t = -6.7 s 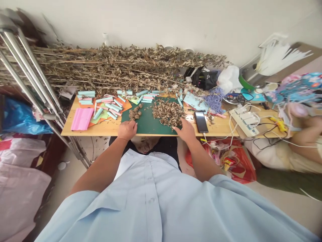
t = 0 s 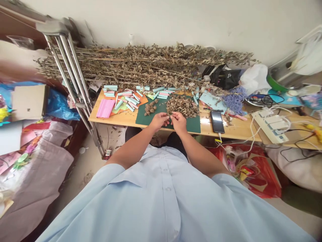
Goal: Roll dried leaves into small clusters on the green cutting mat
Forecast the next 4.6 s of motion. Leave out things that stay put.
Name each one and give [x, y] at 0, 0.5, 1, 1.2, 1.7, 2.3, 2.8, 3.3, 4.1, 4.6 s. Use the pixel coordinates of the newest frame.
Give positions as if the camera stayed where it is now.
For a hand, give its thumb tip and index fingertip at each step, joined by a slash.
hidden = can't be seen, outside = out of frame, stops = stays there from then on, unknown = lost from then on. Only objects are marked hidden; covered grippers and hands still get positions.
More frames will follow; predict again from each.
left hand: [171, 116]/[169, 117] [169, 115]/[168, 118] [170, 114]/[167, 116] [170, 115]/[169, 117] [170, 117]/[169, 120] [171, 120]/[170, 121] [167, 118]/[167, 118] [165, 115]/[165, 116] stops

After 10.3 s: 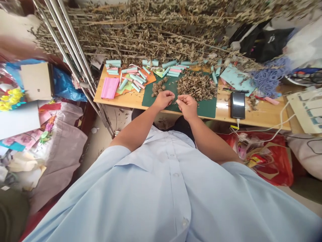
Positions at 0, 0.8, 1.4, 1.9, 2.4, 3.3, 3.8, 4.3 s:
small sprig of dried leaves: [176, 99] [171, 96] [169, 94] [170, 97] [171, 97] stops
left hand: [174, 97]/[174, 97] [173, 91]/[172, 95] [169, 93]/[169, 91] [169, 94]/[169, 91] [167, 92]/[168, 89] [168, 95]/[171, 92] [171, 97]/[175, 95] [173, 96]/[174, 95]
right hand: [177, 100]/[178, 97] [181, 105]/[180, 103] [179, 102]/[178, 101] [177, 100]/[174, 98] [174, 100]/[172, 99] [174, 99]/[172, 100] [175, 97]/[172, 97] [175, 97]/[172, 96]

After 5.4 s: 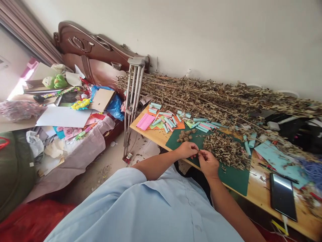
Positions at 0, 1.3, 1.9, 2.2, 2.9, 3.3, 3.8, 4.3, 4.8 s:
left hand: [198, 153]/[199, 153] [193, 150]/[197, 150] [159, 110]/[157, 107] [159, 110]/[156, 109] [197, 153]/[199, 152] [196, 151]/[200, 149] [197, 151]/[199, 151] [198, 150]/[198, 148] [197, 149]/[198, 144]
right hand: [199, 153]/[200, 151] [199, 153]/[197, 151] [199, 153]/[196, 152] [199, 153]/[196, 152] [200, 153]/[200, 147] [200, 153]/[199, 150] [201, 153]/[199, 151] [203, 152]/[201, 150] [205, 151]/[204, 149]

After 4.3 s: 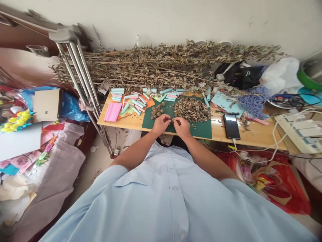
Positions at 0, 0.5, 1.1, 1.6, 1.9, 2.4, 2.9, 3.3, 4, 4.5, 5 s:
right hand: [175, 121]/[173, 120] [176, 119]/[175, 118] [181, 117]/[180, 116] [179, 118]/[179, 117] [174, 121]/[173, 117] [175, 119]/[174, 118] [177, 119]/[175, 119] [179, 117]/[178, 118] [177, 119]/[176, 118] [179, 119]/[177, 118] [173, 121]/[173, 120]

